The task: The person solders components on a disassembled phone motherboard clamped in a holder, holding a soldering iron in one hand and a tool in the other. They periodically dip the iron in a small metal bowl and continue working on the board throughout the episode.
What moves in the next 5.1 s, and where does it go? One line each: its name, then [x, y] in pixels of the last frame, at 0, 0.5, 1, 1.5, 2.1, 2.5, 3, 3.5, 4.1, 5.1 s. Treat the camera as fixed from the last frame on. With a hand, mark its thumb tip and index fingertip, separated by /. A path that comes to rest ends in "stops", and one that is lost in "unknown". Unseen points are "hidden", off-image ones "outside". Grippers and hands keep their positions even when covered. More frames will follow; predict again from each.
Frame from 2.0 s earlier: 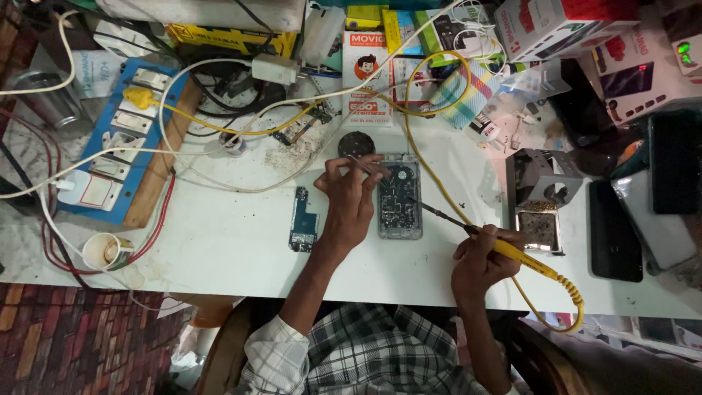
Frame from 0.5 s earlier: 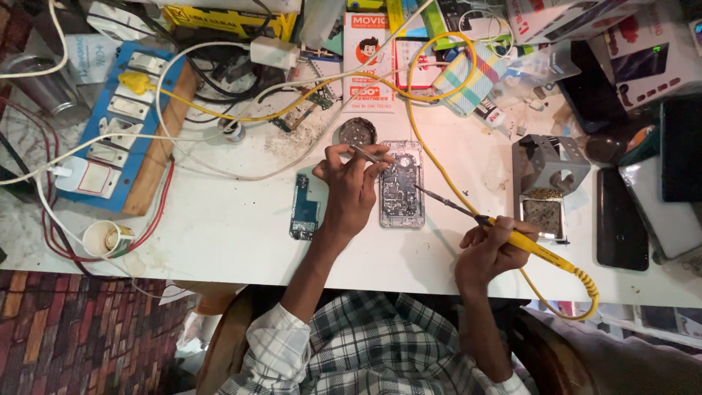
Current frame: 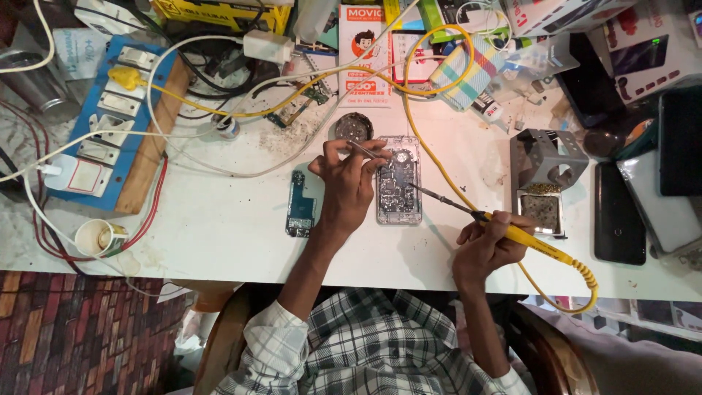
yellow soldering iron: [509, 232] [509, 229] [517, 226] [516, 224] [509, 222] [512, 223] [509, 222] [506, 221] [503, 218] [505, 228]
right hand: [507, 213]/[501, 221] [512, 212]/[506, 219] [520, 211]/[510, 217] [519, 209]/[509, 216] [507, 206]/[494, 212] [513, 207]/[501, 213] [512, 209]/[501, 210] [501, 204]/[488, 214] [504, 202]/[492, 208] [502, 211]/[491, 216]

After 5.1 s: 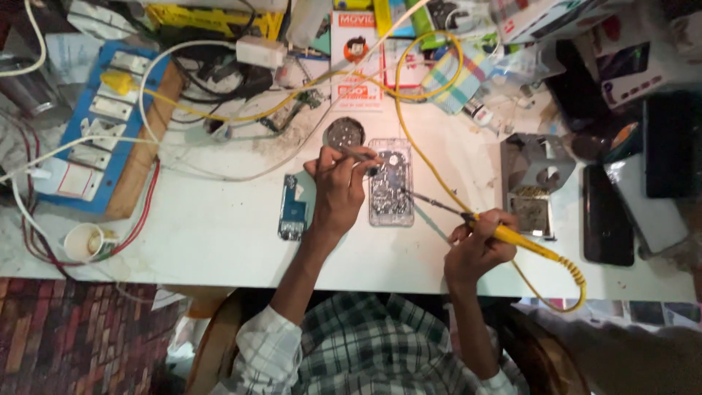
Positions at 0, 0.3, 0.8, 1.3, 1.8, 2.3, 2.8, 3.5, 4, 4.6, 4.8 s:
yellow soldering iron: [496, 230] [491, 231] [497, 231] [514, 232] [517, 235] [519, 237] [521, 234] [518, 229] [515, 233] [519, 237] [512, 237]
metal tweezers: [359, 157] [356, 156] [358, 158] [365, 124] [323, 204] [371, 224] [348, 203] [331, 187] [353, 163] [361, 169] [362, 171]
opened phone with motherboard: [391, 183] [391, 183] [391, 183] [391, 183] [385, 202] [386, 205] [386, 196] stops
left hand: [368, 163]/[379, 166] [369, 164]/[380, 167] [370, 165]/[378, 169] [381, 134]/[383, 132] [339, 200]/[343, 194] [389, 230]/[395, 226] [371, 207]/[376, 197] [353, 194]/[359, 183] [368, 172]/[370, 168] [379, 181]/[388, 176] [373, 182]/[381, 178]
right hand: [493, 213]/[483, 219] [489, 215]/[480, 219] [496, 218]/[490, 222] [525, 218]/[511, 225] [527, 223]/[514, 228] [532, 226]/[513, 232] [532, 222]/[517, 228] [529, 218]/[514, 223] [528, 221]/[512, 228] [528, 222]/[516, 231] [517, 221]/[507, 231]

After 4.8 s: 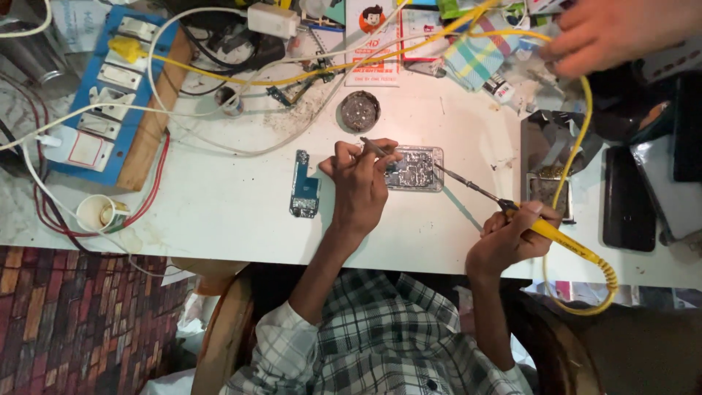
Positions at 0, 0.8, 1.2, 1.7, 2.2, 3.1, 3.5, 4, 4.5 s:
yellow soldering iron: [529, 219] [515, 214] [513, 210] [510, 207] [508, 203] [513, 206] [518, 208] [526, 211] [525, 212]
metal tweezers: [375, 149] [324, 160] [313, 167] [320, 162] [321, 157] [322, 149] [324, 150] [375, 141] [379, 148]
left hand: [387, 161]/[394, 157] [343, 159]/[341, 157] [331, 164]/[329, 161] [336, 163]/[337, 159] [340, 158]/[338, 157] [342, 156]/[343, 144] [345, 160]/[347, 150] [387, 149]/[407, 148] [393, 157]/[404, 150]
right hand: [535, 203]/[524, 214] [518, 198]/[504, 203] [515, 198]/[505, 199] [514, 192]/[504, 198] [510, 188]/[500, 193] [513, 190]/[504, 194] [524, 194]/[514, 196] [534, 199]/[521, 202] [532, 199]/[520, 204]

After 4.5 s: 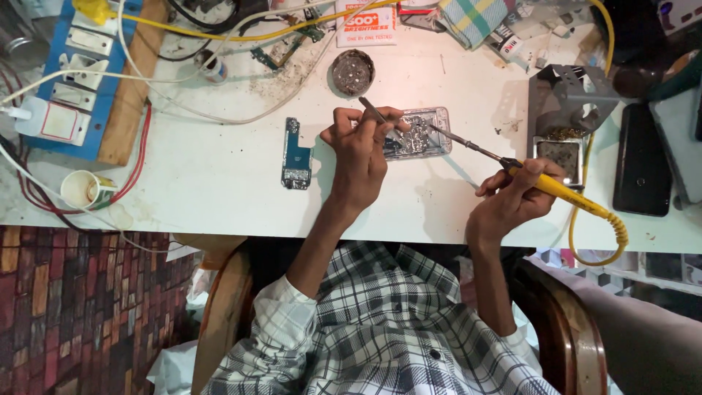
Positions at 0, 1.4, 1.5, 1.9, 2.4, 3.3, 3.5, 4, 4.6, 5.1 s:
metal tweezers: [376, 114] [365, 102] [364, 99] [363, 105] [380, 117] [382, 116] [377, 110] [378, 109] [373, 112] [379, 119]
left hand: [391, 123]/[402, 115] [380, 110]/[392, 114] [377, 108]/[389, 115] [373, 105]/[383, 105] [391, 127]/[403, 122] [385, 129]/[402, 133] [381, 126]/[401, 131] [386, 126]/[401, 130] [389, 122]/[400, 123] [387, 131]/[405, 135]

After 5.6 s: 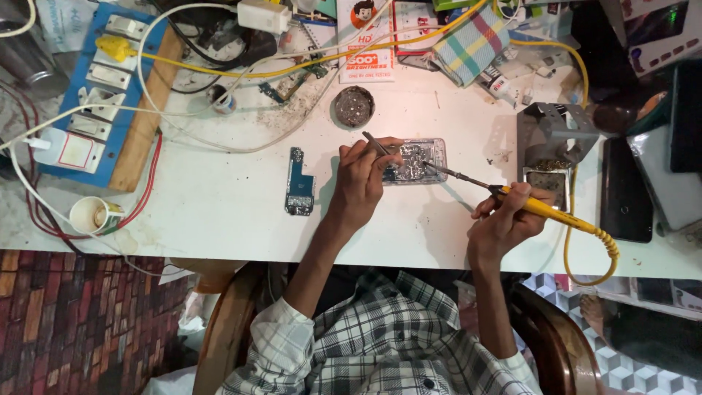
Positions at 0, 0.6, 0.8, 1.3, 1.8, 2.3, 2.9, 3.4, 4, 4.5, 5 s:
yellow soldering iron: [520, 201] [519, 197] [516, 198] [517, 198] [540, 215] [543, 223] [539, 219] [542, 155] [546, 134] [550, 134] [522, 151]
metal tweezers: [378, 147] [379, 137] [377, 134] [376, 133] [376, 122] [374, 121] [363, 98] [372, 106] [361, 102] [354, 106] [367, 100]
opened phone with motherboard: [407, 161] [407, 161] [407, 161] [407, 161] [407, 161] [408, 149] [408, 132] [406, 132] [397, 133] stops
left hand: [384, 159]/[399, 163] [380, 152]/[396, 160] [378, 152]/[391, 154] [378, 149]/[392, 146] [380, 147]/[391, 136] [379, 136]/[386, 130] [373, 116]/[380, 109] [369, 119]/[384, 106] [356, 124]/[377, 104] [349, 125]/[371, 103] [364, 112]/[380, 96]
right hand: [525, 185]/[516, 194] [525, 183]/[513, 192] [521, 183]/[512, 194] [522, 183]/[512, 192] [553, 210]/[541, 210] [555, 218]/[545, 219] [557, 212]/[541, 212] [554, 144]/[534, 147] [557, 122]/[541, 127] [558, 123]/[542, 128] [529, 137]/[513, 144]

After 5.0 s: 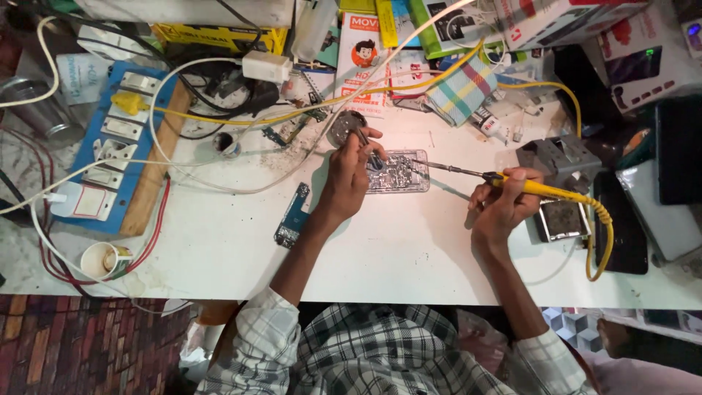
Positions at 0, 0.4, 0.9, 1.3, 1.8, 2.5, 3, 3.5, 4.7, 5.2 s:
metal tweezers: [364, 139] [368, 143] [371, 147] [375, 146] [377, 148] [380, 147] [381, 146] [384, 149] [373, 153] [377, 158]
left hand: [362, 151]/[377, 136] [375, 148]/[382, 141] [379, 147]/[385, 146] [386, 151]/[393, 157] [381, 148]/[387, 150] [387, 154]/[395, 156] [387, 151]/[394, 155] [391, 155]/[398, 158] [390, 160]/[392, 161] [391, 167]/[396, 171]
right hand: [521, 172]/[507, 177] [523, 167]/[508, 177] [518, 169]/[506, 178] [516, 164]/[504, 173] [509, 160]/[501, 174] [506, 164]/[497, 173] [509, 167]/[502, 174] [501, 171]/[498, 178] [500, 163]/[494, 174] [526, 169]/[513, 178]

